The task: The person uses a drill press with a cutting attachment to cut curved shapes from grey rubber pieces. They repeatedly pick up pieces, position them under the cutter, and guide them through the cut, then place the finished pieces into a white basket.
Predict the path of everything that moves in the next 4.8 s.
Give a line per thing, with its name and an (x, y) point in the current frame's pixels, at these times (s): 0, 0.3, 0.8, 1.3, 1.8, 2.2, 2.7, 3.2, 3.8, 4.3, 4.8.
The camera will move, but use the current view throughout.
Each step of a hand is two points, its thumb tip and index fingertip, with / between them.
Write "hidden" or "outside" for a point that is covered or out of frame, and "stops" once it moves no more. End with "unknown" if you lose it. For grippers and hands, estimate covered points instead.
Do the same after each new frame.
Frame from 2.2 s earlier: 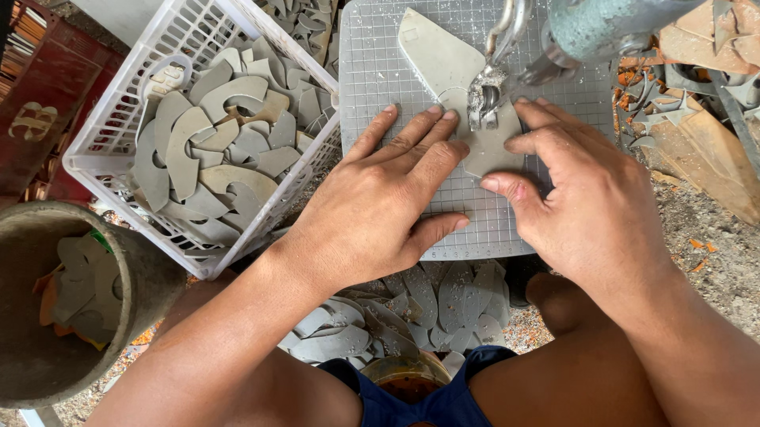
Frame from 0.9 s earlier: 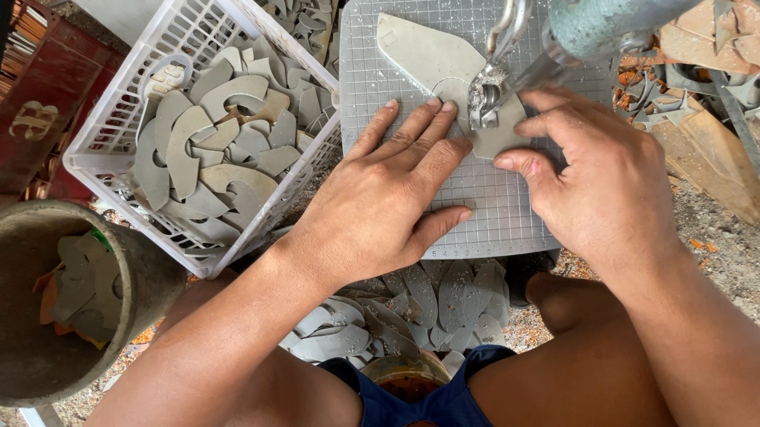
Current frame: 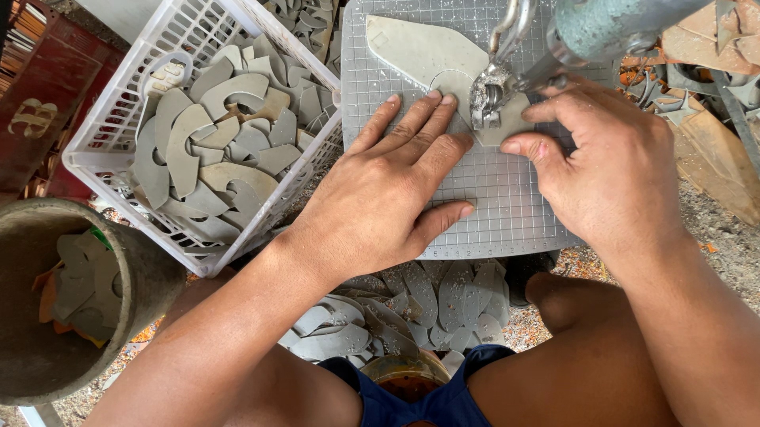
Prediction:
light grey curved rubber piece: (454, 59) (451, 57) (447, 54) (443, 53) (443, 49) (430, 30) (240, 35) (246, 84) stops
grey curved rubber piece: hidden hidden hidden hidden hidden hidden hidden hidden hidden (430, 328) (443, 292)
left hand: (466, 209)/(462, 136) (465, 206)/(461, 134) (462, 200)/(457, 132) (462, 197)/(457, 131) (465, 195)/(456, 130) (435, 140)/(428, 88) (216, 101)/(189, 111) (359, 283)/(351, 274) (393, 249)/(395, 233) (406, 333)/(421, 325) (412, 318)/(414, 296)
right hand: (510, 142)/(533, 118) (511, 134)/(533, 108) (508, 123)/(536, 101) (512, 116)/(540, 99) (512, 110)/(550, 88) (545, 78)/(533, 69) (575, 93)/(578, 64) (582, 131)/(596, 106) (629, 157)/(645, 130) (475, 373)/(480, 318) (591, 255)/(598, 232)

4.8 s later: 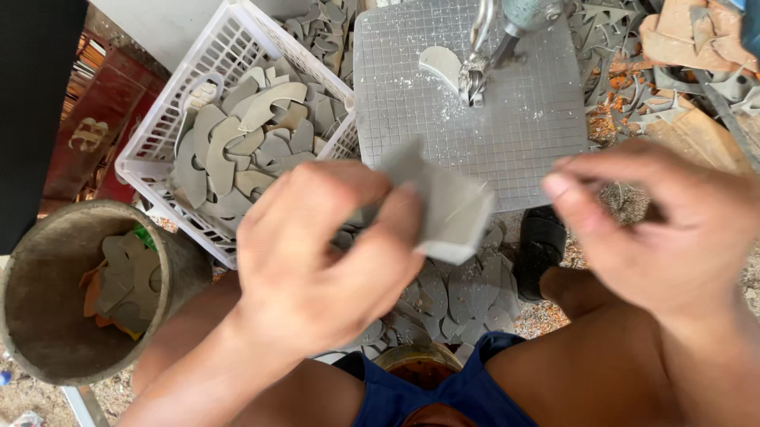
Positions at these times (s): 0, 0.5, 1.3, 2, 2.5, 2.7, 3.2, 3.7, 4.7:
grey curved rubber piece: (437, 204) (459, 132) (460, 122) (465, 120) (470, 118) (472, 117) (477, 116) (483, 108) (464, 123)
left hand: (415, 229)/(415, 204) (415, 161)/(419, 131) (412, 138)/(418, 114) (429, 144)/(419, 120) (440, 150)/(427, 118) (445, 150)/(432, 119) (456, 151)/(439, 126) (467, 151)/(452, 130) (426, 176)/(428, 144)
right hand: (554, 187)/(558, 168) (511, 186)/(504, 168) (521, 161)/(511, 147) (521, 135)/(527, 118) (534, 107)/(537, 93) (541, 96)/(542, 85) (535, 83)/(545, 74) (536, 75)/(536, 66) (489, 155)/(502, 122)

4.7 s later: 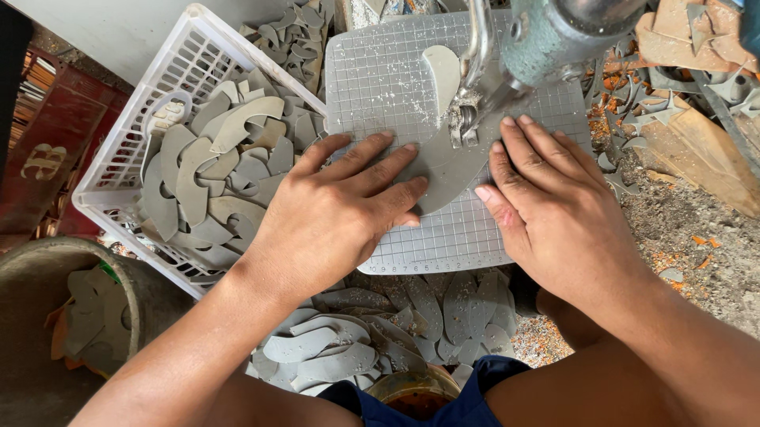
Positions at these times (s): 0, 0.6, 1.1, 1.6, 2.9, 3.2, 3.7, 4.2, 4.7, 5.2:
grey curved rubber piece: (456, 160) (458, 152) (457, 140) (456, 131) (453, 121) (450, 116) (448, 105) (445, 96) (441, 91) (436, 88)
left hand: (414, 225)/(415, 187) (438, 233)/(431, 189) (454, 229)/(443, 185) (472, 225)/(448, 185) (426, 189)/(429, 140) (429, 193)/(430, 139) (429, 192)/(430, 135) (434, 193)/(430, 134) (438, 193)/(429, 132) (441, 194)/(429, 132)
right hand: (485, 195)/(499, 155) (485, 180)/(501, 143) (487, 170)/(501, 129) (494, 164)/(501, 122) (463, 212)/(491, 174) (467, 207)/(494, 167) (474, 196)/(497, 157) (479, 186)/(501, 151) (484, 180)/(502, 146) (492, 168)/(511, 136)

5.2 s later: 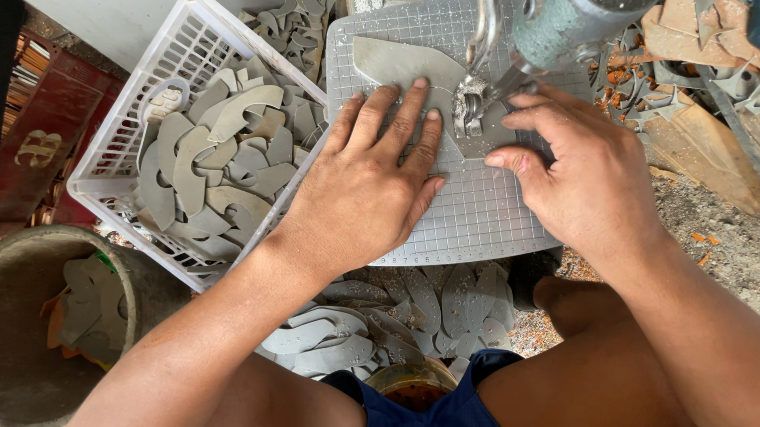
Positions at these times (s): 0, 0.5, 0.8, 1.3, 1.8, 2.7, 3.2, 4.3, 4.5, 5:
grey curved rubber piece: (437, 74) (436, 74) (435, 72) (434, 68) (431, 63) (426, 31) (191, 189) (208, 221) stops
grey curved rubber piece: hidden hidden hidden hidden hidden hidden hidden (371, 305) (410, 342) (422, 202)
left hand: (441, 183)/(428, 119) (441, 184)/(429, 116) (442, 183)/(428, 114) (444, 181)/(425, 111) (445, 179)/(424, 106) (388, 89)/(384, 22) (234, 195)/(193, 182) (343, 303)/(360, 303) (328, 347)/(372, 340) (422, 324)/(433, 253)
right hand: (493, 157)/(513, 124) (491, 151)/(515, 122) (490, 143)/(516, 117) (491, 133)/(518, 113) (492, 129)/(518, 104) (522, 89)/(520, 88) (528, 107)/(540, 83) (524, 114)/(530, 97) (525, 113)/(532, 98) (523, 193)/(533, 148)

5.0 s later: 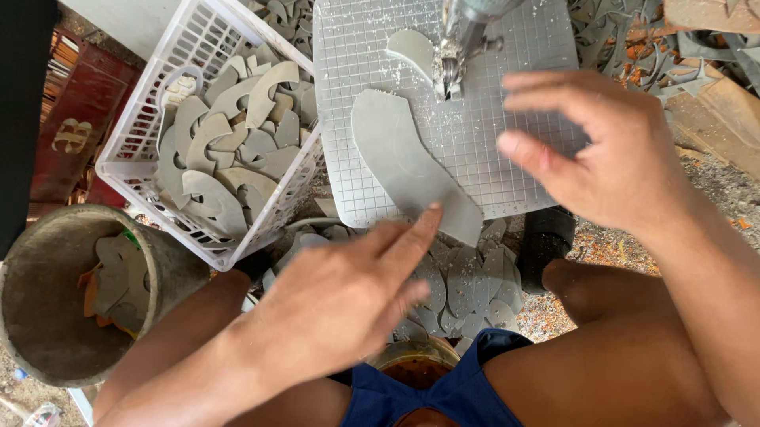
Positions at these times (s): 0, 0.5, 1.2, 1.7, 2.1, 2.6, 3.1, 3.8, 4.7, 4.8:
grey curved rubber piece: (406, 166) (436, 136) (445, 118) (449, 116) (453, 111) (462, 106) (467, 99) (444, 116) (447, 111) (447, 110)
left hand: (405, 284)/(418, 217) (397, 169)/(407, 130) (407, 149)/(412, 110) (420, 149)/(416, 110) (430, 149)/(419, 106) (441, 145)/(425, 104) (449, 141)/(425, 104) (393, 176)/(396, 136) (430, 180)/(422, 131) (433, 179)/(424, 130)
right hand: (502, 152)/(513, 107) (486, 195)/(489, 140) (496, 154)/(495, 107) (507, 134)/(513, 88) (512, 116)/(528, 67) (512, 94)/(537, 56) (522, 73)/(541, 49) (474, 158)/(491, 118) (477, 129)/(489, 90) (479, 129)/(489, 87)

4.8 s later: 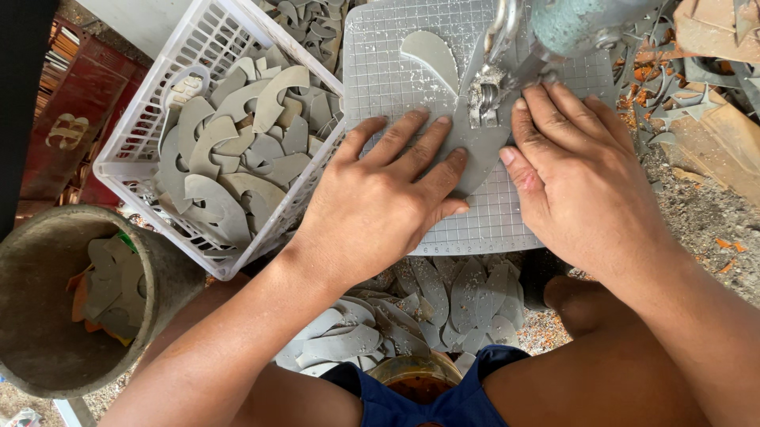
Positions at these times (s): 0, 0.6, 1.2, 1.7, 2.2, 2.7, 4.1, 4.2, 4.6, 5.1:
grey curved rubber piece: (477, 135) (479, 120) (478, 111) (480, 104) (475, 107) (470, 99) (460, 79) (460, 76) (456, 70) (453, 65)
left hand: (461, 206)/(454, 154) (484, 204)/(467, 150) (503, 196)/(476, 141) (505, 189)/(455, 131) (437, 143)/(449, 99) (445, 144)/(449, 99) (435, 150)/(446, 105) (436, 148)/(444, 105) (433, 150)/(439, 109) (432, 153)/(438, 107)
right hand: (508, 155)/(520, 113) (508, 144)/(520, 99) (515, 139)/(520, 97) (521, 138)/(527, 90) (470, 202)/(508, 154) (484, 189)/(511, 142) (502, 164)/(528, 128) (503, 162)/(529, 128) (507, 154)/(533, 120) (508, 147)/(536, 112)

